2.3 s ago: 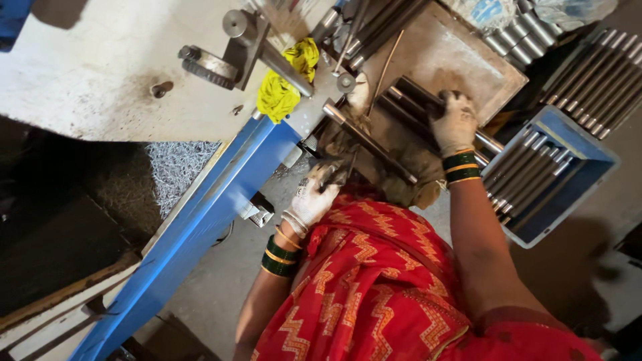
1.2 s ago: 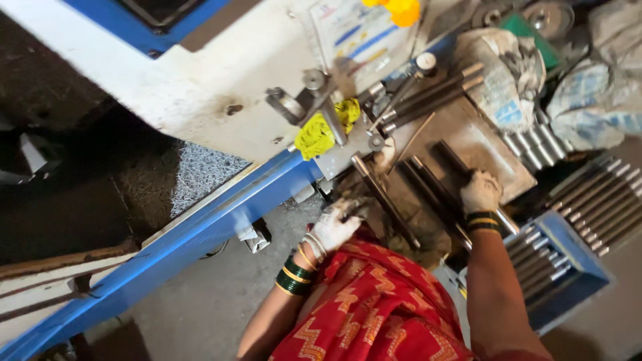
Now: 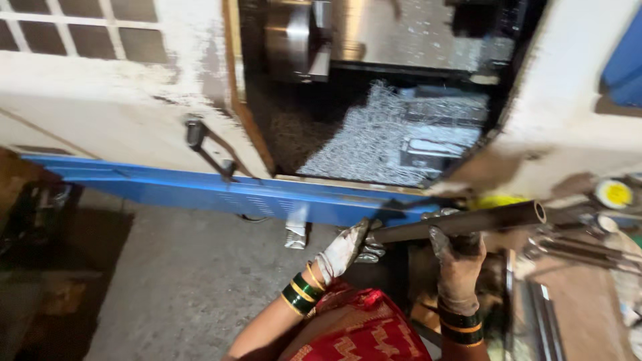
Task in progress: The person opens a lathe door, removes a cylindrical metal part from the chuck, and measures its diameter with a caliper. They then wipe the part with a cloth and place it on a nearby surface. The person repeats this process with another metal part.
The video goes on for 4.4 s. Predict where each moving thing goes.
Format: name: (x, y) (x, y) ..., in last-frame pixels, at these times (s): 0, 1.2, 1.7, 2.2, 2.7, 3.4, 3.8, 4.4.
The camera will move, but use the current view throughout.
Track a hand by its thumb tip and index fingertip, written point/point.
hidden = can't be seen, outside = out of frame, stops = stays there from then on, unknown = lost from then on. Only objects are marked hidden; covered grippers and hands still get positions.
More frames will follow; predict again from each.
steel tube: (456, 224) (392, 61) (388, 65) (366, 43) (359, 52) (340, 39) (342, 36) (336, 44)
white sliding lathe door: (110, 85) (70, 24) (70, 39) (70, 33) (75, 33) (72, 34) (78, 32) (64, 36)
left hand: (361, 225)/(379, 222) (201, 166)/(172, 164) (205, 168)/(168, 176) (195, 170)/(169, 173) (194, 173)/(169, 171) (192, 170)/(171, 168) (209, 166)/(169, 170) (201, 182)/(164, 188)
right hand: (435, 235)/(447, 220) (413, 79)/(407, 81) (407, 75)/(399, 78) (360, 63)/(356, 57) (389, 85)/(407, 70) (336, 82)/(366, 57) (361, 65)/(377, 43) (348, 58)/(350, 50)

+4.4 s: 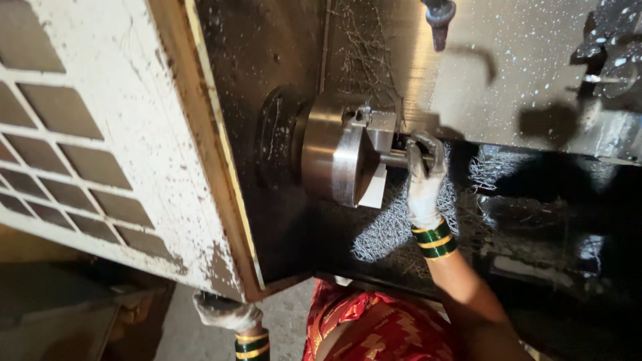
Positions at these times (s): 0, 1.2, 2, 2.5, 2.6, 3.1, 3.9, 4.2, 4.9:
white sliding lathe door: (90, 160) (127, 172) (142, 136) (251, 123) (268, 125) (369, 119) (356, 89) (356, 88) (376, 101)
left hand: (235, 287)/(199, 289) (246, 279)/(200, 291) (262, 267)/(234, 258) (328, 276)/(339, 273) (349, 301)/(352, 282) (455, 312)/(463, 306) (449, 285)/(450, 279) (447, 287)/(447, 281) (464, 305)/(473, 298)
right hand: (414, 151)/(418, 137) (408, 148)/(420, 130) (423, 279)/(427, 265) unknown

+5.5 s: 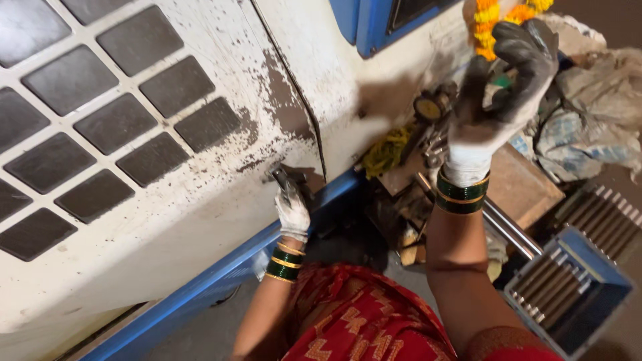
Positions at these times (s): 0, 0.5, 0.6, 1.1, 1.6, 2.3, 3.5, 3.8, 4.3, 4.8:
steel tube: (441, 209) (441, 209) (441, 209) (441, 209) (459, 211) (460, 206) (521, 229) (539, 234) (496, 237) (505, 226)
white sliding lathe door: (125, 130) (161, 156) stops
left hand: (291, 184)/(301, 182) (302, 216)/(289, 197) (304, 226)/(294, 208) (317, 233)/(323, 221) (342, 221)/(352, 209) (348, 233)/(358, 221) (439, 253)/(443, 218) (445, 252)/(447, 218) (441, 240)/(445, 223) (425, 225)/(426, 216)
right hand: (482, 60)/(502, 50) (469, 183)/(479, 178) (452, 201)/(461, 196) (407, 216)/(440, 206) (430, 224)/(456, 205) (433, 212)/(440, 197) (462, 227)/(482, 220) (474, 230)/(496, 221) (435, 244)/(437, 224) (567, 269)/(567, 267)

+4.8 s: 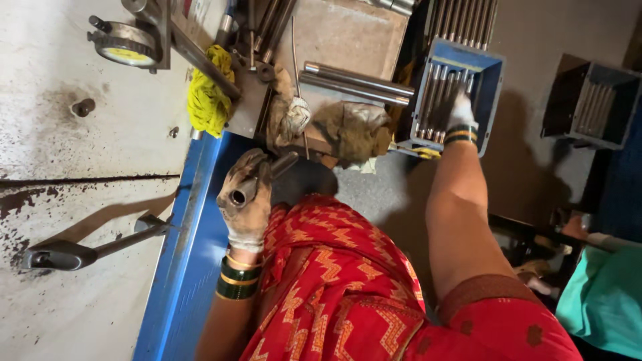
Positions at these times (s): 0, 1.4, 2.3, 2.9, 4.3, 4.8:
steel tube: (256, 183) (262, 218) (257, 220) (250, 217) (235, 95) (217, 105)
left hand: (266, 168)/(260, 159) (287, 195)/(289, 180) (281, 199)/(280, 180) (274, 190)/(268, 177) (243, 164)/(220, 149) (244, 159)/(230, 147)
right hand: (435, 93)/(437, 90) (394, 136)/(406, 120) (415, 99)/(417, 107) (412, 75)/(438, 54) (231, 121)/(228, 103) (219, 128)/(209, 101)

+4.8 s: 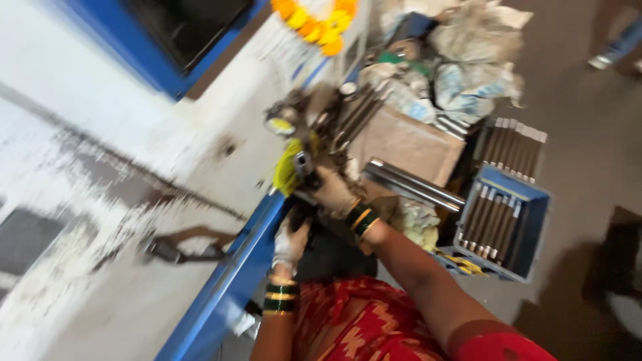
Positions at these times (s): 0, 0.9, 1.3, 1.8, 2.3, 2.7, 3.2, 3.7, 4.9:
steel tube: (306, 172) (314, 161) (308, 164) (309, 171) (306, 172) (307, 172) (306, 166) (304, 160) (304, 158)
left hand: (308, 220)/(298, 208) (308, 223)/(299, 211) (307, 220)/(296, 207) (308, 218)/(297, 203) (324, 203)/(311, 190) (321, 197)/(316, 186) (317, 188)/(311, 181) (316, 184)/(311, 178) (314, 181)/(308, 176)
right hand: (299, 190)/(299, 168) (305, 186)/(307, 166) (305, 181)/(310, 166) (308, 190)/(310, 177) (306, 190)/(308, 176) (306, 191)/(307, 177) (306, 184)/(309, 166) (306, 179)/(307, 160) (309, 182)/(311, 155)

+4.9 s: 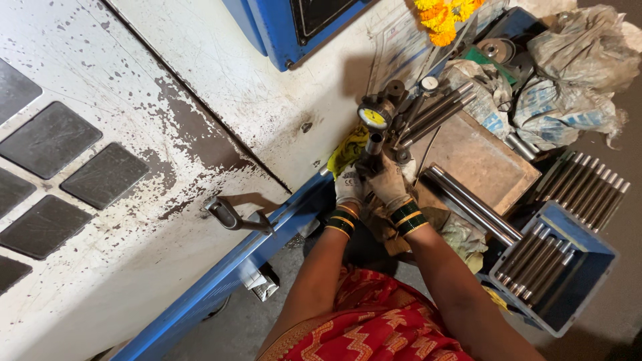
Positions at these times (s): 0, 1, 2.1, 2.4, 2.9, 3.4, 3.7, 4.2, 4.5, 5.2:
stained greenish rag: (459, 239) (459, 239) (459, 239) (454, 243) (441, 245) (467, 254) (481, 258) (471, 267) (482, 259) (476, 251)
left hand: (367, 172)/(361, 164) (368, 180)/(358, 167) (378, 241)/(381, 225) (394, 245)/(404, 229) (424, 248)/(443, 237) (461, 259)/(482, 245) (467, 266)/(486, 253) (464, 269)/(471, 264) (474, 272)/(493, 265) (460, 217)/(478, 222)
right hand: (363, 173)/(374, 145) (359, 166)/(367, 146) (438, 265)/(445, 262) (446, 273)/(467, 269) (461, 232)/(495, 220) (509, 201)/(496, 176) (526, 219)/(498, 173) (472, 202)/(461, 177) (492, 196)/(488, 175) (497, 199)/(484, 183)

